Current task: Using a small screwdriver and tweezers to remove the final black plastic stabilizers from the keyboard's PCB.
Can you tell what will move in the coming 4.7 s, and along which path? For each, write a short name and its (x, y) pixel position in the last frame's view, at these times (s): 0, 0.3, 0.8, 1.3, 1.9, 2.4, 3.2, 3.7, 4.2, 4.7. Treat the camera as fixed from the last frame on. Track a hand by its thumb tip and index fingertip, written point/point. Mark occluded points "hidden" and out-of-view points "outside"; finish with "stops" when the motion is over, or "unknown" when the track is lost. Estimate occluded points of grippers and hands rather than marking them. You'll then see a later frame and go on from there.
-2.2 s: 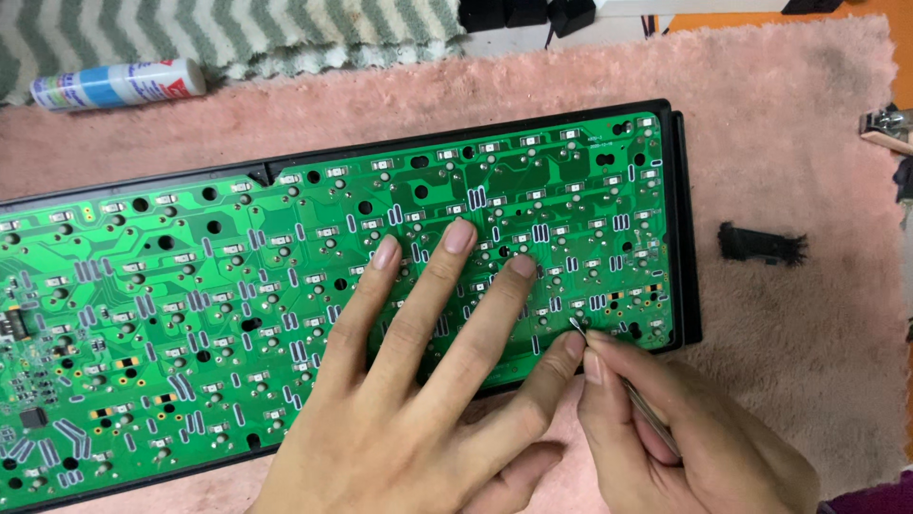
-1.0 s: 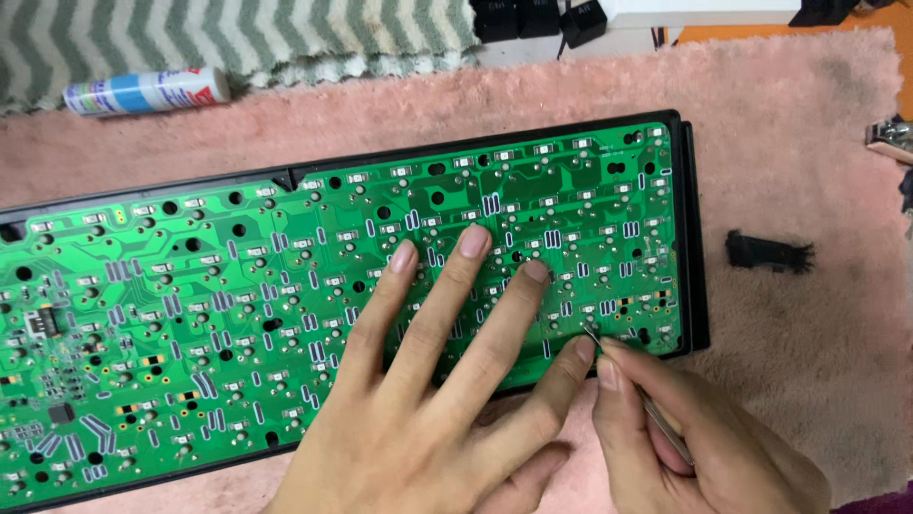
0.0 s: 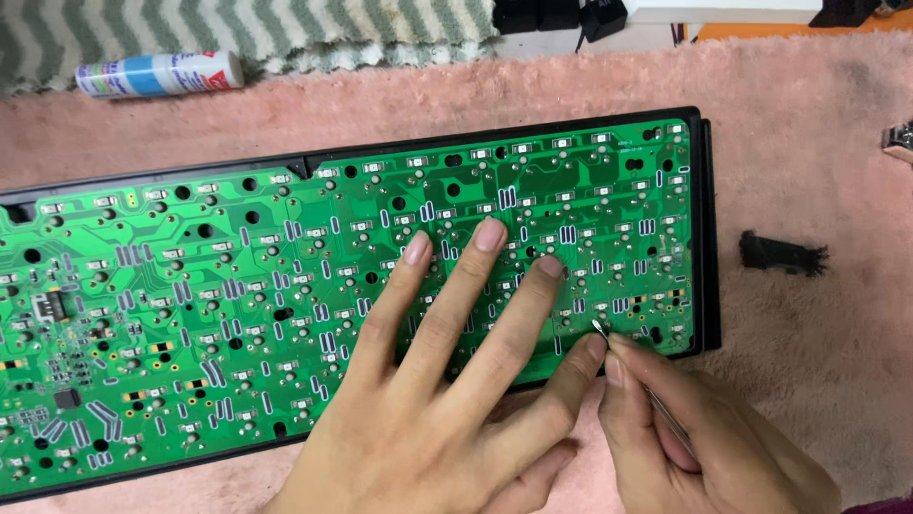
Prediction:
green keyboard PCB in black frame: (295, 310) (297, 311) (302, 309) (307, 306) (314, 305) (313, 306) (298, 308) stops
small metal screwdriver: (651, 395) (648, 397) (647, 397) (653, 399) (655, 404) (663, 412) (674, 390) (668, 398) (665, 405) (669, 399)
left hand: (586, 417)/(597, 351) (592, 424)/(601, 354) (590, 420)/(603, 349) (601, 441)/(612, 341) (604, 452)/(618, 342) (606, 454)/(618, 345) (585, 424)/(604, 347) (583, 418)/(604, 346) (588, 434)/(607, 345) (596, 456)/(609, 344)
right hand: (638, 344)/(632, 333) (633, 343)/(630, 337) (629, 351)/(629, 332) (645, 345)/(632, 336) (634, 374)/(631, 337) (646, 357)/(634, 342) (662, 339)/(636, 337) (641, 375)/(640, 333) (647, 357)/(629, 334) (654, 365)/(618, 328)

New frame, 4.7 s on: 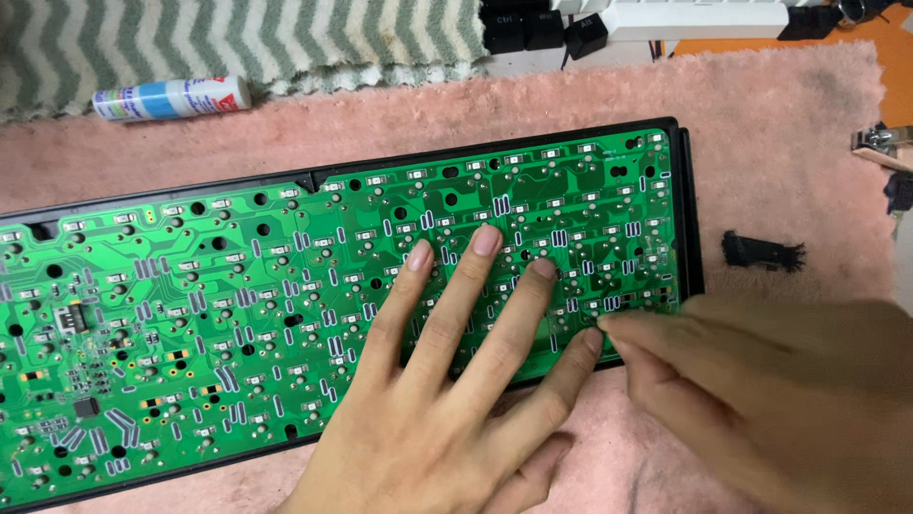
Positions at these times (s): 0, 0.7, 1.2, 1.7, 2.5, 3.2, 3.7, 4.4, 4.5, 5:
green keyboard PCB in black frame: (305, 314) (305, 309) (305, 306) (308, 305) (308, 304) (333, 327) (296, 307) (141, 351) (124, 355) (103, 377)
small metal screwdriver: (657, 386) (662, 380) (657, 389) (653, 391) (646, 394) (897, 279) (885, 303) (760, 371) (651, 419) (649, 407)
small black brush: (762, 251) (762, 251) (762, 251) (762, 251) (762, 251) (762, 251) (816, 258) (684, 284) (613, 304) (596, 288)
left hand: (589, 437)/(598, 333) (588, 439)/(602, 336) (588, 431)/(601, 332) (590, 432)/(601, 330) (593, 436)/(605, 329) (479, 425)/(478, 234) (381, 433)/(414, 198) (189, 299)/(427, 190) (296, 349)/(417, 199) (111, 269)/(403, 181)
right hand: (642, 355)/(607, 322) (629, 372)/(606, 322) (632, 336)/(603, 328) (636, 342)/(609, 324) (633, 341)/(616, 336) (837, 270)/(851, 243) (810, 283)/(842, 262) (720, 321)/(717, 301) (655, 361)/(640, 349) (637, 341)/(621, 320)

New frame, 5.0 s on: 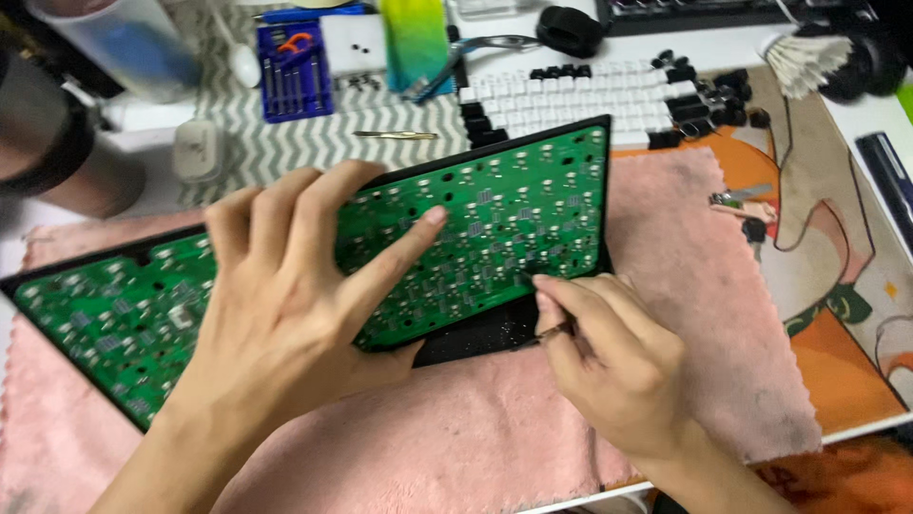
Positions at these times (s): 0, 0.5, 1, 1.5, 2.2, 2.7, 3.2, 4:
green keyboard PCB in black frame: (342, 267) (365, 288) (390, 296) (396, 292) (387, 293) stops
small metal screwdriver: (559, 328) (577, 314) (716, 307) (666, 353) (560, 351) stops
small black brush: (532, 276) (558, 277) (683, 284) (663, 281) stops
left hand: (343, 238)/(439, 204) (428, 339)/(445, 232) (428, 391)/(451, 244) (418, 385)/(440, 246) (444, 370)/(444, 259) (445, 368)/(443, 263) (445, 367)/(443, 264) (440, 382)/(446, 264)
right hand: (550, 295)/(539, 282) (579, 283)/(568, 272) (664, 295)/(682, 251) (632, 338)/(617, 313) (566, 341)/(543, 322) (567, 340)/(545, 342) (564, 341)/(539, 325) (560, 331)/(540, 331)

